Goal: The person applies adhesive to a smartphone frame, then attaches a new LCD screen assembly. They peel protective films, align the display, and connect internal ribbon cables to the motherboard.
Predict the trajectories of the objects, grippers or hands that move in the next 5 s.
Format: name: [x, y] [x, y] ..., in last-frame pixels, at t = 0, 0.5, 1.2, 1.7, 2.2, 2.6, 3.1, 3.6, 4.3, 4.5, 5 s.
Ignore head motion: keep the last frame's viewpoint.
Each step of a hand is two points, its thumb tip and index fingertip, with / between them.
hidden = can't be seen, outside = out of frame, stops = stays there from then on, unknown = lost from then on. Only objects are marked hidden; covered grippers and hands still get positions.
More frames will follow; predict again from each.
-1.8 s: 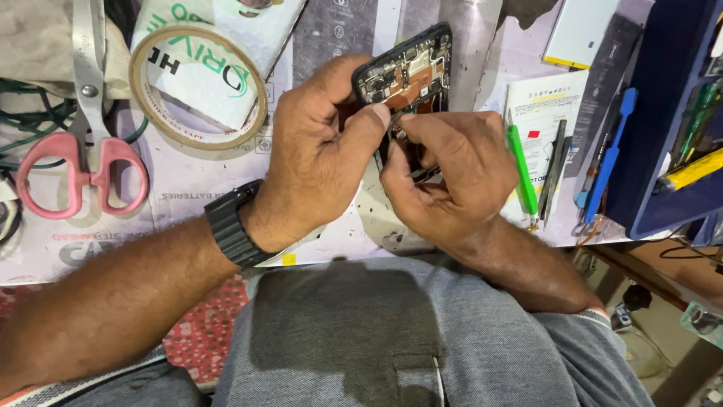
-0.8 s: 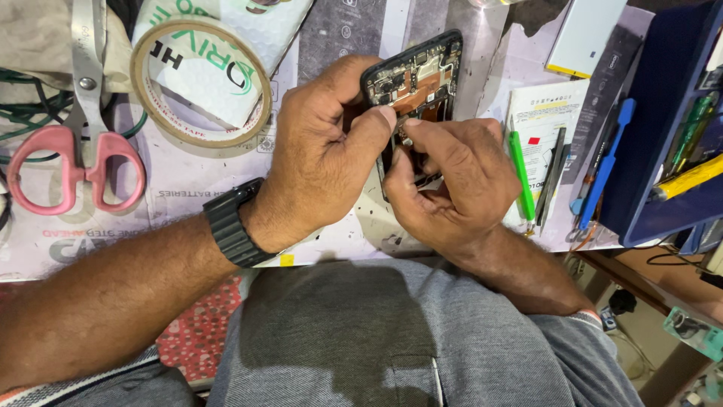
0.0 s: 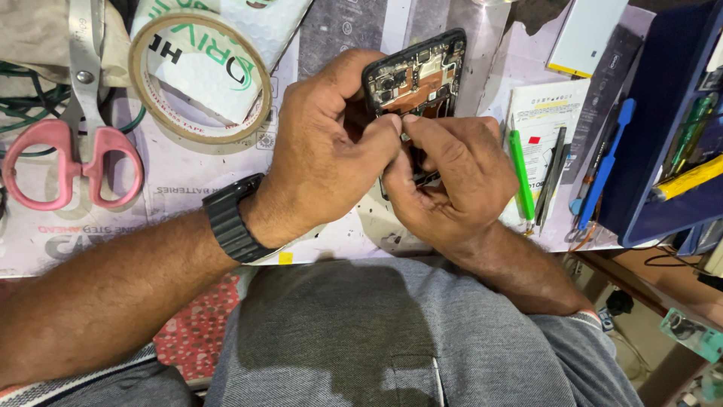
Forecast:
opened smartphone with exposed motherboard: [417, 111] [414, 116] [415, 122] [410, 126] [414, 132] [414, 135] [413, 140] [413, 141] [412, 111] [410, 125] [386, 160]
left hand: [392, 114]/[402, 83] [394, 119]/[398, 89] [395, 121]/[393, 94] [389, 120]/[391, 91] [398, 124]/[395, 100] [398, 126]/[396, 101] [397, 131]/[400, 98] [398, 131]/[401, 95] [392, 105]/[379, 81] [388, 122]/[383, 65] [365, 143]/[387, 94]
right hand: [400, 152]/[412, 123] [395, 153]/[412, 128] [400, 154]/[427, 125] [394, 158]/[429, 130] [427, 126]/[492, 73] [410, 125]/[433, 83] [412, 127]/[426, 104] [417, 124]/[427, 96] [395, 148]/[415, 126] [396, 156]/[409, 140] [377, 192]/[382, 174]

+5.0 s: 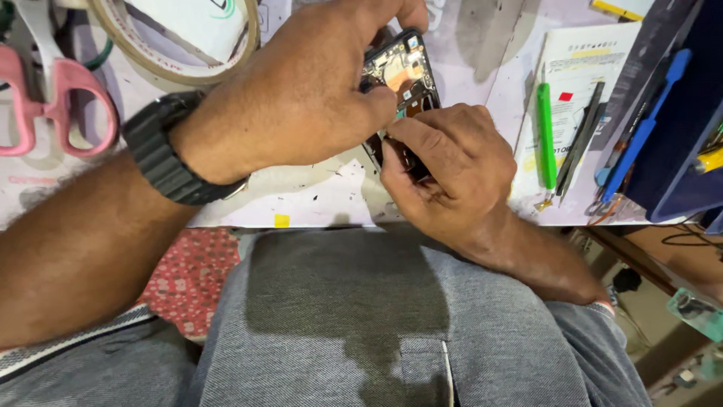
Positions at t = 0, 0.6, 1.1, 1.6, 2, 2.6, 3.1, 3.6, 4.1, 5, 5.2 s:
left hand: [382, 87]/[417, 25] [386, 89]/[413, 45] [383, 96]/[414, 51] [388, 105]/[413, 55] [392, 111]/[411, 52] [398, 114]/[409, 49] [390, 102]/[413, 21] [385, 101]/[422, 19] [379, 105]/[417, 22] [384, 110]/[423, 23] [377, 113]/[410, 29]
right hand: [388, 150]/[399, 128] [404, 144]/[405, 116] [402, 146]/[399, 120] [401, 147]/[394, 118] [396, 146]/[394, 123] [393, 140]/[401, 121] [393, 140]/[424, 116] [394, 140]/[425, 117] [388, 144]/[417, 119] [386, 148]/[418, 123] [391, 151]/[430, 128]

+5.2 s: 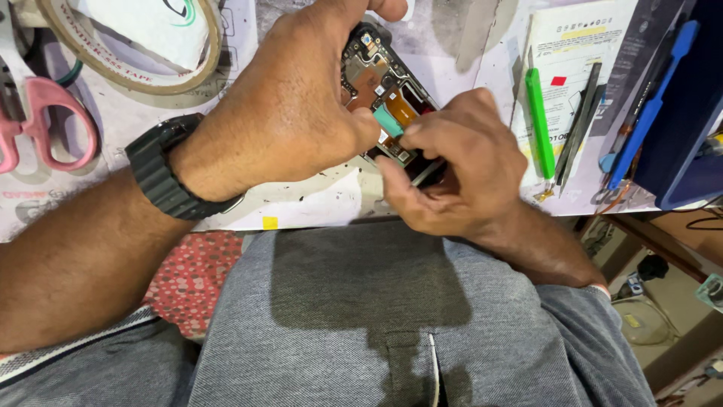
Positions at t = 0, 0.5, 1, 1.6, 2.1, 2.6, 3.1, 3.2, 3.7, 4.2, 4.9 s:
opened smartphone with exposed motherboard: [391, 109] [393, 112] [397, 113] [400, 112] [400, 115] [397, 116] [408, 116] [409, 116] [400, 99] [395, 87] [391, 86]
left hand: [364, 114]/[389, 20] [374, 114]/[391, 16] [381, 109]/[401, 14] [387, 109]/[404, 14] [387, 114]/[414, 19] [392, 118]/[412, 15] [393, 107]/[401, 6] [392, 105]/[400, 9] [376, 87]/outside [379, 74]/outside [380, 76]/[395, 7]
right hand: [383, 153]/[418, 129] [397, 123]/[420, 41] [390, 109]/[397, 36] [395, 113]/[396, 47] [396, 113]/[393, 53] [389, 118]/[390, 56] [402, 112]/[405, 54] [401, 111]/[408, 52] [408, 114]/[442, 28] [404, 118]/[417, 71] [379, 129]/[395, 80]

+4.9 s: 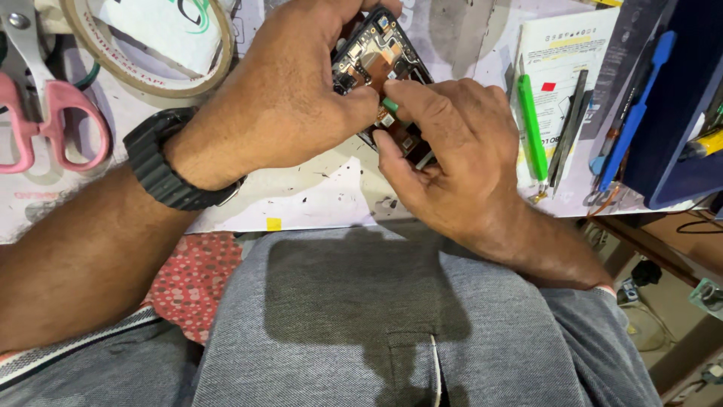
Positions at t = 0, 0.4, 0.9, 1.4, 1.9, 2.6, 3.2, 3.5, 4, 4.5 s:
opened smartphone with exposed motherboard: [392, 94] [395, 95] [392, 99] [390, 102] [388, 101] [390, 99] [398, 81] [397, 77] [396, 81] [391, 83]
left hand: [381, 85]/[397, 22] [381, 86]/[395, 24] [365, 84]/[394, 33] [363, 84]/[398, 43] [362, 81]/[397, 40] [388, 107]/[400, 40] [378, 82]/[404, 38] [384, 78]/[394, 48] [375, 81]/[396, 54] [373, 83]/[390, 53]
right hand: [379, 134]/[396, 88] [386, 137]/[395, 107] [386, 145]/[385, 119] [384, 145]/[381, 115] [386, 143]/[380, 116] [385, 147]/[378, 117] [394, 130]/[398, 101] [396, 127]/[405, 100] [394, 126]/[401, 102] [414, 137]/[409, 118]

